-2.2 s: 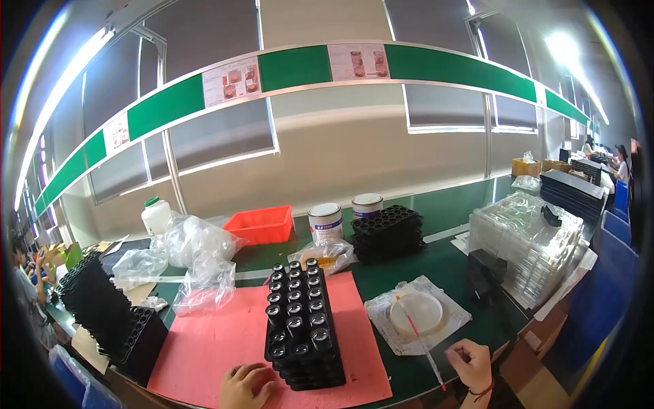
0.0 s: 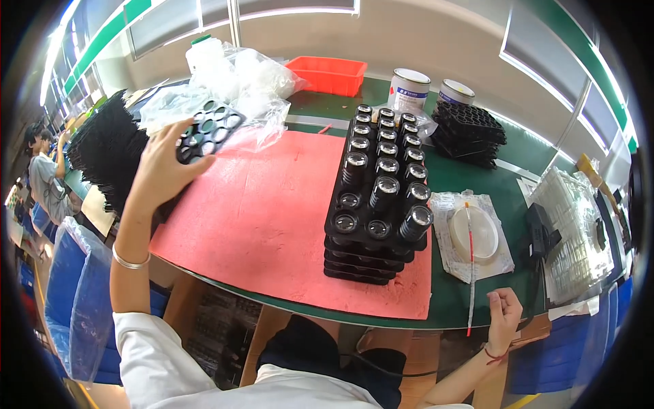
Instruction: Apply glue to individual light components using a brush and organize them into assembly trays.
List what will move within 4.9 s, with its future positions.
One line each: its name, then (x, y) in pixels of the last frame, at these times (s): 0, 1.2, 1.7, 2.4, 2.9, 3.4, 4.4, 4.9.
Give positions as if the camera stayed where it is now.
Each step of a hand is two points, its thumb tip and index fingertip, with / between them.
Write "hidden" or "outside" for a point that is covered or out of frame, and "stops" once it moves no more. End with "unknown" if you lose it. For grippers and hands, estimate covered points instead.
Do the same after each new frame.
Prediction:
black plastic tray with round holes: (209, 133) (273, 201) stops
thin red and white glue brush: (471, 266) (471, 266) (480, 282) (517, 275) (517, 275) (523, 299) (502, 302) (517, 303)
black cylindrical light component with lens: (355, 167) (355, 167) (357, 322) (390, 319) (397, 316) (396, 306) stops
left hand: (202, 159)/(184, 122) (347, 189)/(327, 164) (359, 319)/(369, 284) (382, 334)/(399, 310) (389, 330)/(395, 310) (389, 320)/(396, 302) (390, 325)/(385, 312) (388, 325)/(384, 311)
right hand: (494, 293)/(492, 299) (477, 296)/(488, 298) (473, 289)/(480, 286) (523, 287)/(520, 284) (533, 284)/(525, 286) (548, 332)/(542, 325) (507, 316)/(508, 315) (543, 341)/(536, 337)

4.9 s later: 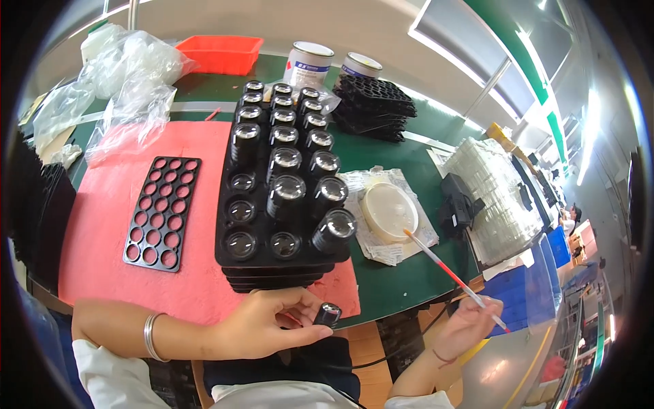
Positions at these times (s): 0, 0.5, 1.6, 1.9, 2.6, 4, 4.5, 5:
thin red and white glue brush: (457, 279) (418, 335) (442, 270) (442, 265) (440, 266) (371, 326) (357, 325) (358, 325)
black cylindrical light component with lens: (327, 316) (331, 316) (280, 376) (187, 133) (200, 156) (189, 157) stops
black cylindrical light component with lens: (245, 139) (245, 139) (245, 139) (245, 139) (245, 139) (256, 304) (256, 306) (254, 312)
left hand: (326, 333)/(316, 317) (331, 335)/(321, 318) (268, 388)/(270, 352) (186, 144)/(181, 134) (193, 168)/(186, 161) (259, 322)/(253, 303) (259, 325)/(253, 302) (251, 329)/(253, 305)
right hand: (494, 308)/(485, 305) (478, 339)/(466, 338) (474, 293)/(465, 290) (468, 287)/(458, 284) (469, 288)/(460, 284) (429, 338)/(421, 333) (419, 333)/(409, 329) (421, 326)/(407, 322)

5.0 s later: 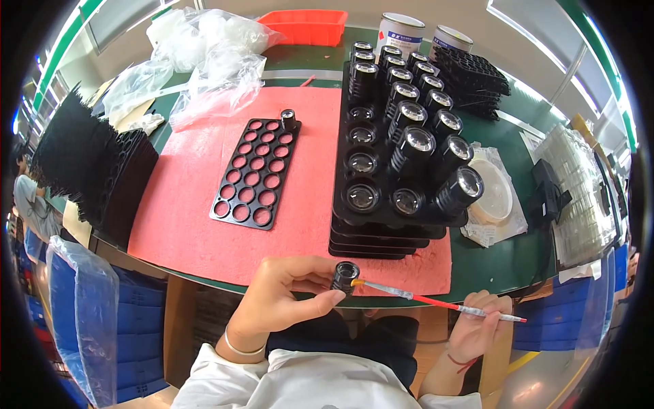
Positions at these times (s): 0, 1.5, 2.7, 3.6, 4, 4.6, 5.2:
thin red and white glue brush: (440, 304) (442, 302) (439, 306) (483, 283) (479, 282) (481, 283) (556, 281)
black cylindrical light component with lens: (344, 277) (343, 279) (345, 277) (265, 131) (273, 120) (269, 120) (266, 119)
black cylindrical light component with lens: (363, 77) (363, 77) (363, 77) (363, 77) (363, 77) (360, 80) (360, 385)
left hand: (338, 295)/(344, 271) (338, 298)/(340, 276) (342, 296)/(340, 277) (266, 151)/(258, 130) (272, 129)/(267, 116) (353, 98)/(328, 76) (353, 374)/(370, 352)
right hand: (500, 314)/(487, 308) (493, 313)/(486, 309) (482, 331)/(482, 319) (515, 303)/(509, 297) (513, 302)/(509, 296) (523, 299)/(516, 297) (537, 279)/(537, 265)

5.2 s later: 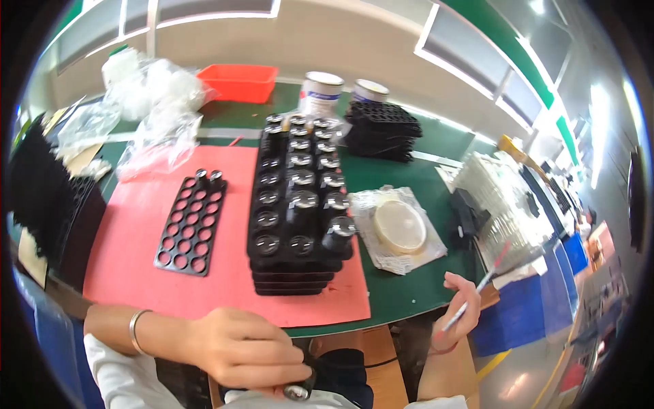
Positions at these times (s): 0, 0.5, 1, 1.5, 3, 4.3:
thin red and white glue brush: (478, 289) (407, 267) (396, 245) (421, 233) (460, 250) (451, 267)
stack of black trays filled with light components: (299, 210) (299, 211) (298, 193) (300, 178) stops
black cylindrical light component with lens: (297, 389) (283, 354) (281, 361) (285, 337) (309, 271) (307, 265)
left hand: (292, 383)/(301, 363) (279, 361)/(288, 344) (275, 369)/(279, 352) (281, 349)/(290, 333) (310, 289)/(309, 277) (311, 280)/(304, 274)
right hand: (458, 291)/(456, 280) (310, 299)/(357, 278) (306, 275)/(355, 251) (353, 262)/(390, 250) (513, 268)/(492, 271) (479, 301)/(472, 294)

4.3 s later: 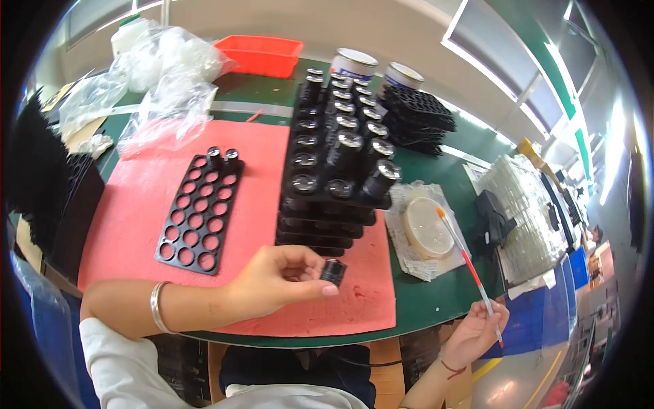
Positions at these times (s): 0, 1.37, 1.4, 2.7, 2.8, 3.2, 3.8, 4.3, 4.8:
thin red and white glue brush: (475, 275) (435, 300) (432, 303) (436, 280) (442, 277) (444, 278) (441, 285) (428, 285) (429, 287)
black cylindrical light component with lens: (332, 273) (335, 276) (334, 276) (322, 300) (279, 257) (193, 158) stops
black cylindrical light component with lens: (313, 86) (313, 86) (313, 86) (313, 86) (313, 86) (313, 86) (313, 86) (309, 86) (331, 316)
left hand: (333, 289)/(324, 279) (332, 294)/(327, 280) (334, 294)/(328, 280) (307, 317)/(321, 288) (267, 275)/(276, 243) (194, 165)/(191, 156) (197, 158)/(191, 144) (312, 104)/(289, 85) (323, 320)/(331, 287)
right hand: (500, 313)/(493, 305) (496, 305)/(478, 307) (499, 310)/(479, 311) (486, 302)/(467, 304) (488, 301)/(470, 303) (488, 301)/(471, 306) (483, 304)/(466, 308) (481, 303)/(461, 304) (486, 306)/(466, 307)

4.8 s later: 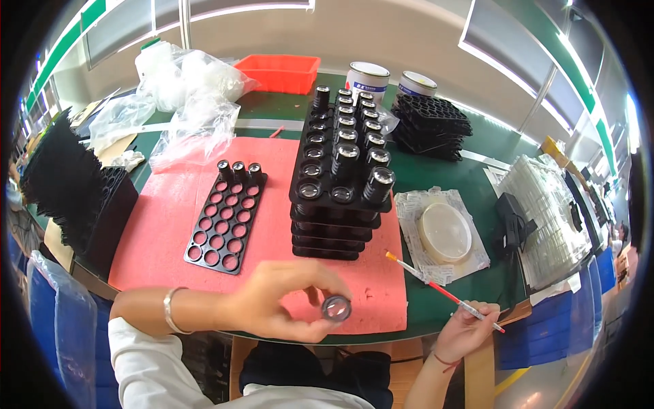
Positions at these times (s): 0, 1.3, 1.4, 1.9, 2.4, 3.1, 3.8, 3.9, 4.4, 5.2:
thin red and white glue brush: (447, 293) (432, 306) (432, 303) (430, 308) (429, 307) (435, 300) (434, 300) (433, 302) (437, 301) (497, 287)
black cylindrical light component with lens: (336, 308) (345, 280) (345, 280) (343, 275) (343, 277) (255, 180) stops
black cylindrical light component with lens: (322, 97) (322, 97) (322, 97) (322, 97) (322, 97) (322, 97) (322, 97) (322, 97) (328, 95) (345, 281)
left hand: (333, 314)/(342, 285) (338, 292)/(348, 276) (338, 292)/(349, 276) (343, 289)/(332, 286) (339, 289)/(340, 280) (256, 194)/(248, 184) (253, 184)/(241, 177) (259, 162)/(245, 154) (324, 101)/(311, 89) (338, 299)/(336, 277)
right hand: (502, 313)/(483, 314) (489, 314)/(474, 317) (490, 313)/(474, 315) (480, 322)/(476, 317) (478, 321)/(472, 317) (482, 318)/(475, 315) (482, 316)/(475, 313) (483, 316)/(475, 313) (487, 318)/(473, 312) (512, 295)/(504, 294)

